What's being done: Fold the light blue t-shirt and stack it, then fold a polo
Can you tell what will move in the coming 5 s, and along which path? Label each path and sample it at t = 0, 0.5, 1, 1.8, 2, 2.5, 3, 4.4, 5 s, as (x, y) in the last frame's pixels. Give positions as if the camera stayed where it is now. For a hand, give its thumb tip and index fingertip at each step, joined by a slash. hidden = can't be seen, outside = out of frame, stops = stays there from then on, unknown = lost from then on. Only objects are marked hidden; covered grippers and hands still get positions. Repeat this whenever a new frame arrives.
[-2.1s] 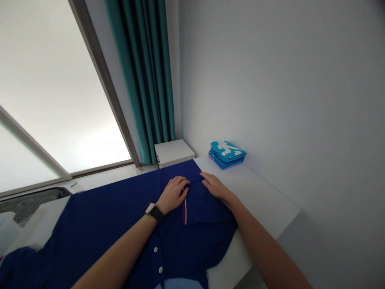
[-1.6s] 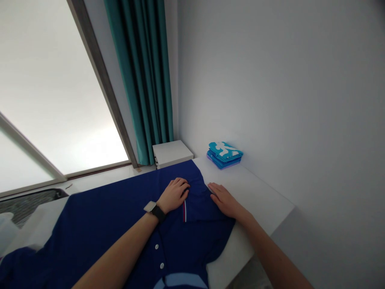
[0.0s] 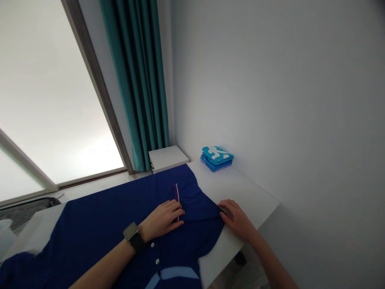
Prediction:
left hand: (184, 222)/(185, 217) (182, 216)/(181, 216) (179, 213)/(180, 217) (181, 214)/(181, 215) (181, 215)/(181, 215) (183, 220)/(181, 220) (182, 219)/(181, 221) (173, 185)/(177, 184) (188, 203)/(190, 192)
right hand: (222, 212)/(217, 207) (226, 214)/(222, 215) (230, 216)/(226, 220) (223, 215)/(222, 210) (225, 212)/(223, 212) (229, 211)/(223, 213) (204, 203)/(197, 194) (203, 213)/(200, 199) (198, 199)/(192, 189)

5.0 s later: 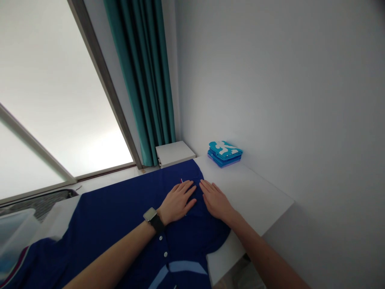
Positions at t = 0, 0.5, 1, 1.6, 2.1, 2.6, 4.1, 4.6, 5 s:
left hand: (195, 199)/(197, 188) (193, 209)/(194, 192) unknown
right hand: (205, 195)/(198, 184) (194, 191)/(192, 180) (212, 179)/(209, 172) (197, 191)/(194, 179) (195, 192)/(195, 181) (210, 180)/(206, 169) (207, 187)/(202, 178) (219, 193)/(213, 186) (230, 197)/(226, 194)

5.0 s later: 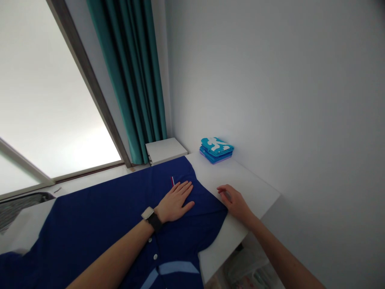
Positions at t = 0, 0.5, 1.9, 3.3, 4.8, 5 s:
left hand: (194, 203)/(195, 187) (194, 202)/(195, 186) (203, 217)/(203, 197) (184, 194)/(184, 180) stops
right hand: (222, 193)/(217, 191) (227, 208)/(226, 210) (202, 194)/(194, 184) (187, 187)/(185, 177) (193, 168)/(192, 168) (193, 167)/(193, 167)

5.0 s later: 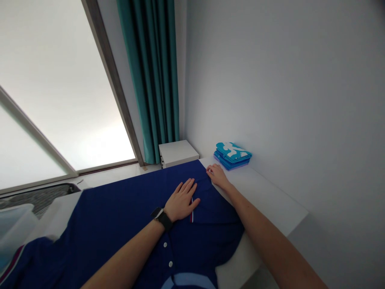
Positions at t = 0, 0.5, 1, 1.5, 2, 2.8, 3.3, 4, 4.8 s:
left hand: (199, 200)/(198, 184) (198, 199)/(198, 183) (198, 199)/(197, 183) (184, 187)/(187, 179) (182, 188)/(186, 179) (183, 188)/(186, 179) (185, 187)/(186, 179) (218, 202)/(215, 188) (219, 204)/(214, 188)
right hand: (208, 171)/(207, 172) (212, 168)/(208, 168) (199, 184)/(199, 174) (198, 185)/(200, 174) (189, 193)/(191, 179) (197, 195)/(200, 182) (207, 195)/(206, 182) (220, 202)/(220, 189) (236, 197)/(230, 191)

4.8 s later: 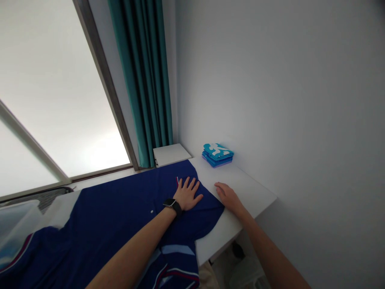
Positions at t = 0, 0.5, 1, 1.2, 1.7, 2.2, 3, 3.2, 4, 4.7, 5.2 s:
navy blue polo shirt: (136, 209) (136, 211) (139, 211) (140, 210) (139, 212) (137, 217) (138, 236) stops
left hand: (203, 195)/(200, 183) (199, 193)/(198, 182) (188, 191)/(186, 181) stops
right hand: (217, 189)/(214, 185) (212, 195)/(211, 187) (212, 195)/(211, 187) (214, 191)/(211, 186) (191, 184)/(187, 178) (190, 185)/(188, 179) (134, 208)/(132, 198) (130, 214)/(129, 203) (133, 214)/(130, 206) stops

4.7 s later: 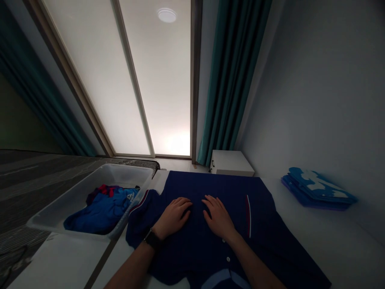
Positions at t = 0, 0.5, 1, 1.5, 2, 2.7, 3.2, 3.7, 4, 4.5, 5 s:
navy blue polo shirt: (208, 234) (208, 234) (210, 241) (211, 237) (212, 237) (211, 240) (214, 233) (217, 231) stops
left hand: (189, 211)/(195, 205) (182, 213)/(186, 208) (141, 233)/(142, 229) (131, 233)/(132, 237) (130, 233)/(132, 238) (129, 235)/(130, 232) (156, 208)/(161, 203) (163, 196)/(170, 191) (166, 195)/(170, 192) (165, 194)/(167, 192) (161, 195)/(166, 193)
right hand: (205, 210)/(201, 200) (205, 211)/(202, 201) (175, 208)/(167, 206) (134, 219)/(132, 217) (139, 218)/(129, 218) (157, 206)/(150, 206) (192, 217)/(182, 214) (184, 228)/(180, 220) (191, 214)/(190, 216) (196, 212)/(193, 202) (195, 214)/(191, 205)

